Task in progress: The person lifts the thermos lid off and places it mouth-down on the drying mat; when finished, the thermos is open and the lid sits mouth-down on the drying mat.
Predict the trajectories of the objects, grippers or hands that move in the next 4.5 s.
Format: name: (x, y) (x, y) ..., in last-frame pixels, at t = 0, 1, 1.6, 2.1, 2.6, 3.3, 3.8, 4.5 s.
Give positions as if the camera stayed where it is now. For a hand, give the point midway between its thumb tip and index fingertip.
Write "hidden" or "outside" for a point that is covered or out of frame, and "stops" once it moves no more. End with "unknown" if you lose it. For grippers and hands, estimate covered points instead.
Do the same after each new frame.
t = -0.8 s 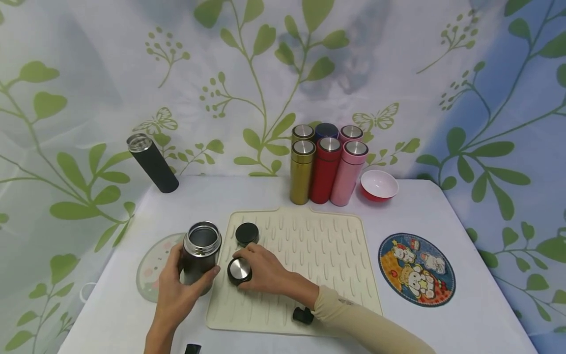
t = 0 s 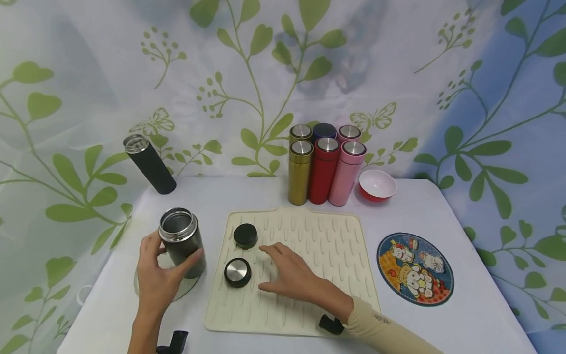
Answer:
black thermos body: (184, 244) (136, 192) (138, 182) stops
left hand: (189, 241) (137, 187) (136, 174) (136, 173) (132, 176) (183, 180) (245, 169) (293, 168)
right hand: (262, 268) (351, 292) (359, 311) stops

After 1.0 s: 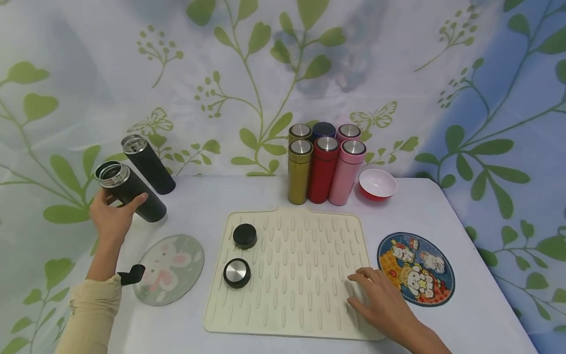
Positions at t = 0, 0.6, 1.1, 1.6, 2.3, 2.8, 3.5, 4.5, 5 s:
gold thermos body: (298, 180) (298, 180) (298, 180) (298, 180) (298, 180) (298, 180) (298, 180) (297, 183) (284, 186)
gold lid with steel top: (301, 150) (301, 150) (301, 150) (301, 150) (301, 150) (301, 150) (301, 150) (296, 158) (279, 170)
left hand: (136, 188) (134, 175) (135, 174) (131, 177) (182, 180) (244, 169) (293, 168) (302, 177) (291, 180)
right hand: (351, 292) (359, 311) stops

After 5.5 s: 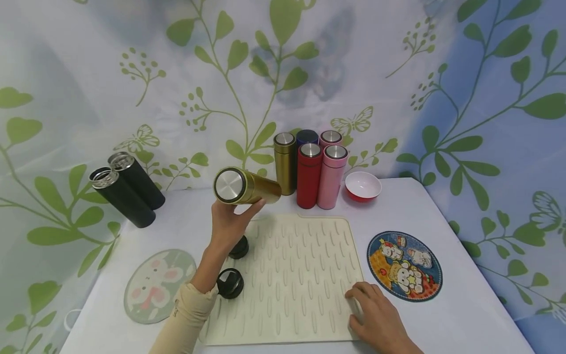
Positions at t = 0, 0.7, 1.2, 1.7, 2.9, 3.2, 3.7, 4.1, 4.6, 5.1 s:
gold thermos body: (260, 189) (223, 225) (221, 257) (229, 285) (234, 280) (234, 280) (231, 286) (235, 280) stops
gold lid with steel top: (233, 186) (212, 201) (244, 237) (274, 272) (284, 264) (285, 266) (279, 271) (287, 266) stops
left hand: (260, 195) (230, 215) (237, 251) (255, 282) (262, 276) stops
right hand: (353, 310) (353, 309) (352, 308) (323, 272) (278, 265) (276, 268) (274, 275) (280, 261) (279, 264) (280, 273)

